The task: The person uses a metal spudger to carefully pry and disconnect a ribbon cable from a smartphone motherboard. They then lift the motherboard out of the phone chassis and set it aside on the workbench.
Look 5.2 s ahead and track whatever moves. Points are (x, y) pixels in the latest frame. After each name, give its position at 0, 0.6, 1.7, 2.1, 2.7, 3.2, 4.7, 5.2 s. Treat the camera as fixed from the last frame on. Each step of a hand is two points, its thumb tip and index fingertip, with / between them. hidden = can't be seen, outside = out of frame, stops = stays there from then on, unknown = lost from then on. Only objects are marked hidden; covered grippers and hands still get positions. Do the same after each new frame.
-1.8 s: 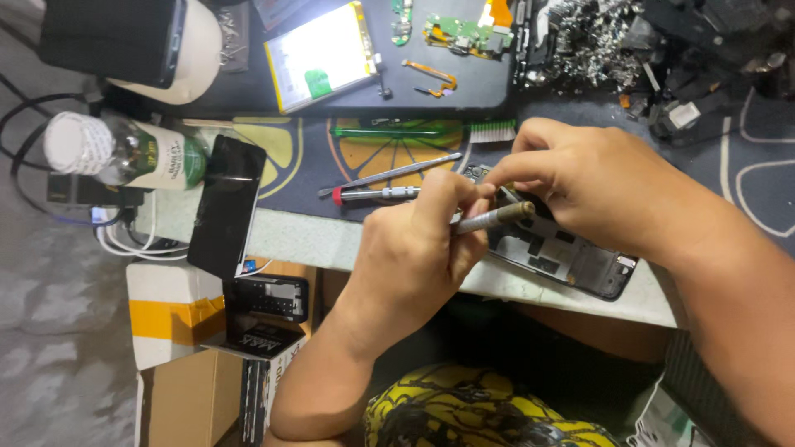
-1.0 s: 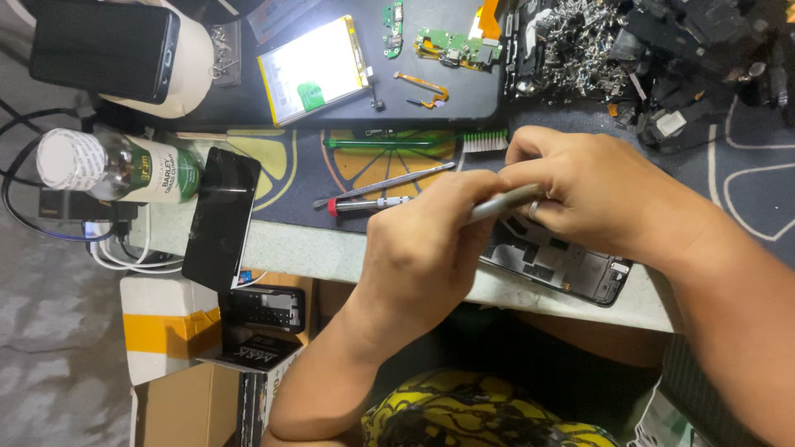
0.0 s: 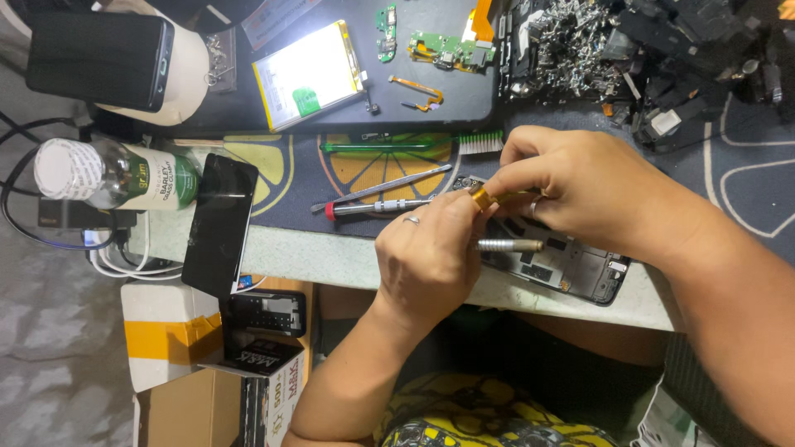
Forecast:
silver craft knife: (494, 245) (494, 256) (429, 258) (425, 259) (402, 271) (403, 260) (399, 325) (422, 327)
long orange ribbon cable: (481, 197) (470, 207) (429, 208) (428, 206) (452, 203) (448, 203) (510, 166) (487, 171)
left hand: (479, 206)/(474, 198) (478, 207)/(470, 195) (440, 203)/(426, 228) (441, 201)/(425, 221) (433, 201)/(417, 188) (428, 197)/(414, 185) (437, 270)/(433, 256) (441, 283)/(444, 265)
right hand: (507, 212)/(488, 196) (499, 213)/(477, 190) (507, 200)/(489, 188) (502, 217)/(492, 199) (489, 206)/(470, 176) (486, 219)/(474, 182) (491, 209)/(484, 192) (487, 205)/(484, 189)

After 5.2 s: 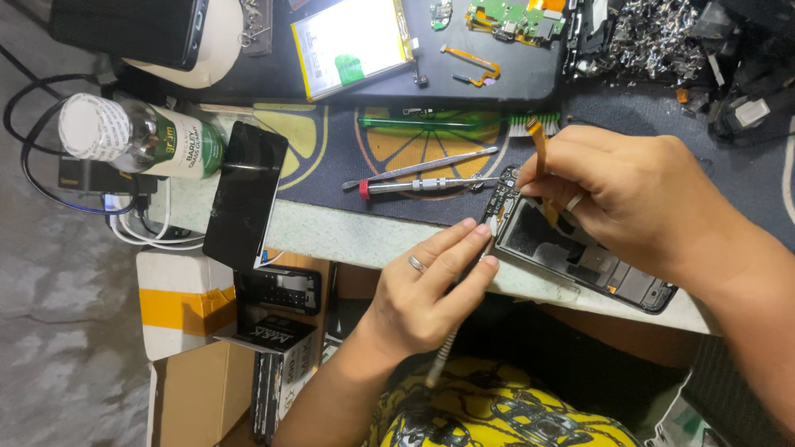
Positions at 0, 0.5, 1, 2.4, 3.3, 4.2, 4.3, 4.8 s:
silver craft knife: (457, 317) (457, 316) (436, 307) (463, 315) (448, 300) (432, 305) (432, 305) (438, 298)
long orange ribbon cable: (540, 149) (539, 144) (542, 142) (552, 131) (552, 133) (550, 137) stops
left hand: (478, 270)/(486, 251) (482, 264)/(486, 252) (477, 271)/(477, 246) (485, 265)/(489, 251) (466, 251)/(470, 228) (473, 251)/(473, 239) (474, 249)/(472, 238) (479, 243)/(477, 231)

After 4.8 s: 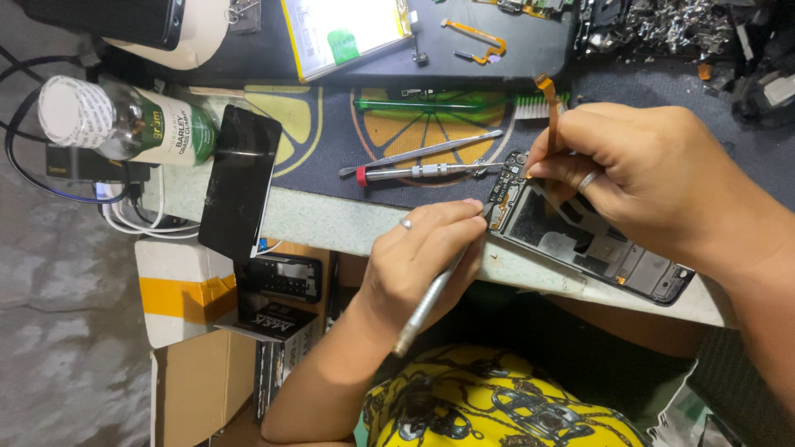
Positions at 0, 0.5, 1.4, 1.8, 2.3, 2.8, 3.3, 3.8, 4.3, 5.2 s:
silver craft knife: (436, 288) (466, 303) (486, 312) (447, 300) (483, 306) (420, 334) (414, 140) (418, 149) (409, 154) (409, 154)
flat metal spudger: (421, 151) (421, 151) (421, 151) (421, 151) (421, 151) (421, 151) (421, 151) (421, 151) (421, 151) (454, 146)
long orange ribbon cable: (553, 119) (558, 121) (558, 114) (562, 116) (560, 112) (567, 115) (580, 108) (560, 120) (556, 122) (551, 125)
left hand: (479, 231)/(476, 217) (489, 252)/(486, 238) (498, 244)/(493, 232) (479, 244)/(484, 231) (497, 246)/(492, 237) (492, 256)/(468, 238) (417, 162)/(382, 149) (424, 177)/(412, 167) (430, 184)/(427, 167) (414, 163)/(414, 168)
right hand: (549, 169)/(549, 159) (555, 171)/(552, 156) (557, 165)/(552, 156) (557, 168)/(551, 153) (560, 163)/(553, 157) (558, 162)/(550, 151) (566, 161)/(557, 151) (556, 177)/(553, 162) (560, 176)/(552, 167) (563, 178)/(552, 167)

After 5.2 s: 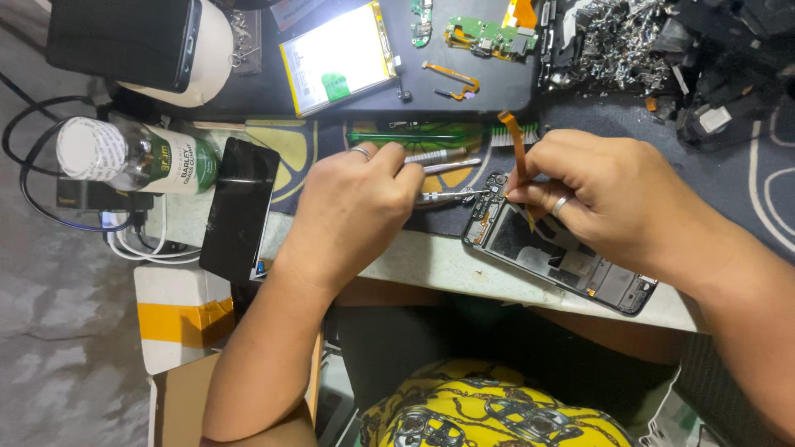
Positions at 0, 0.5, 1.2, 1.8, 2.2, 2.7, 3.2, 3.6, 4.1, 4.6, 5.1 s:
flat metal spudger: (435, 169) (426, 182) (413, 200) (394, 272) (395, 316) (412, 307) (450, 329) (453, 323) (390, 278) (468, 284) (475, 294)
long orange ribbon cable: (519, 149) (522, 149) (539, 140) stops
left hand: (400, 185)/(399, 189) (401, 183)/(415, 162) (410, 209)/(401, 194) (443, 266)/(438, 239) (439, 262)/(444, 249) (451, 257)/(464, 248) (480, 258)/(469, 261) (481, 261)/(466, 267) (450, 245)/(430, 237) (484, 227)/(474, 211) (475, 234)/(479, 208)
right hand: (533, 195)/(523, 186) (527, 192)/(522, 184) (540, 187)/(534, 180) (538, 188)/(537, 179) (540, 189)/(538, 178) (539, 188)/(536, 182) (540, 188)/(536, 180) (538, 182)/(535, 177) (541, 187)/(536, 186) stops

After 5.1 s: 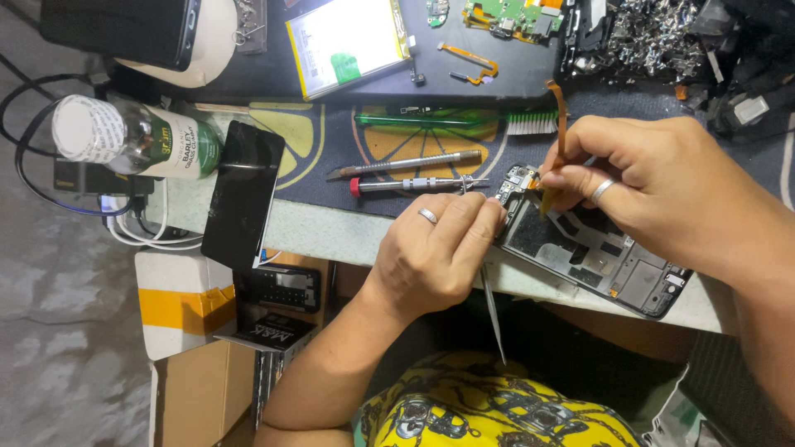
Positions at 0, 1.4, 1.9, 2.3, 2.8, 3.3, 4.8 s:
flat metal spudger: (487, 286) (464, 276) (427, 263) (405, 195) (420, 129) (486, 180) (496, 228)
long orange ribbon cable: (562, 122) (508, 142) (489, 136) (546, 80) (596, 48) (585, 62) (675, 163)
small black circuit board: (514, 184) (508, 187) (507, 186) (528, 137) (565, 114) (562, 138) (571, 142)
left hand: (488, 224)/(493, 197) (487, 219)/(485, 201) (472, 200)/(462, 191) (485, 151)/(487, 141) (526, 109)/(523, 108) (545, 150)/(545, 127) (579, 150)/(561, 109)
right hand: (562, 174)/(553, 174) (566, 187)/(558, 154) (560, 179)/(550, 148) (556, 174)/(550, 155) (603, 127)/(592, 122) (593, 157)/(581, 110) (603, 137)/(599, 106)

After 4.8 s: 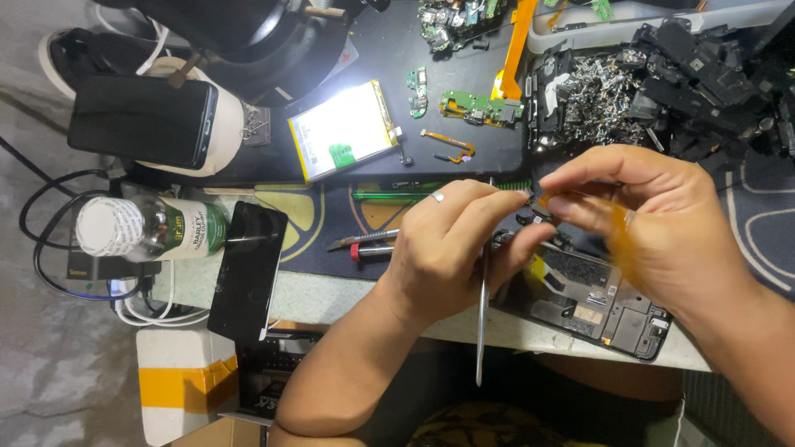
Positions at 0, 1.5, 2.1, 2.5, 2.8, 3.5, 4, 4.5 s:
flat metal spudger: (483, 292) (449, 269) (441, 281) (413, 260) (402, 251) (418, 252) (426, 265) (448, 331)
long orange ribbon cable: (619, 230) (617, 208) (616, 201) (582, 199) (580, 194) (602, 192) (622, 187) (547, 37)
small black circuit board: (537, 211) (527, 213) (523, 228) (512, 247) (508, 245) (512, 232) (528, 240) hidden
left hand: (542, 224)/(523, 196) (525, 223)/(514, 209) (530, 231)/(518, 225) (510, 222)/(503, 225) (500, 217)/(501, 223) (513, 216)/(508, 216) (527, 224)/(514, 220) (526, 232)/(508, 231)
right hand: (561, 207)/(554, 183) (567, 213)/(567, 194) (573, 211)/(578, 187) (604, 177)/(601, 112) (638, 138)/(615, 102) (570, 205)/(584, 111) (578, 202)/(587, 120) (597, 28)/(602, 22)

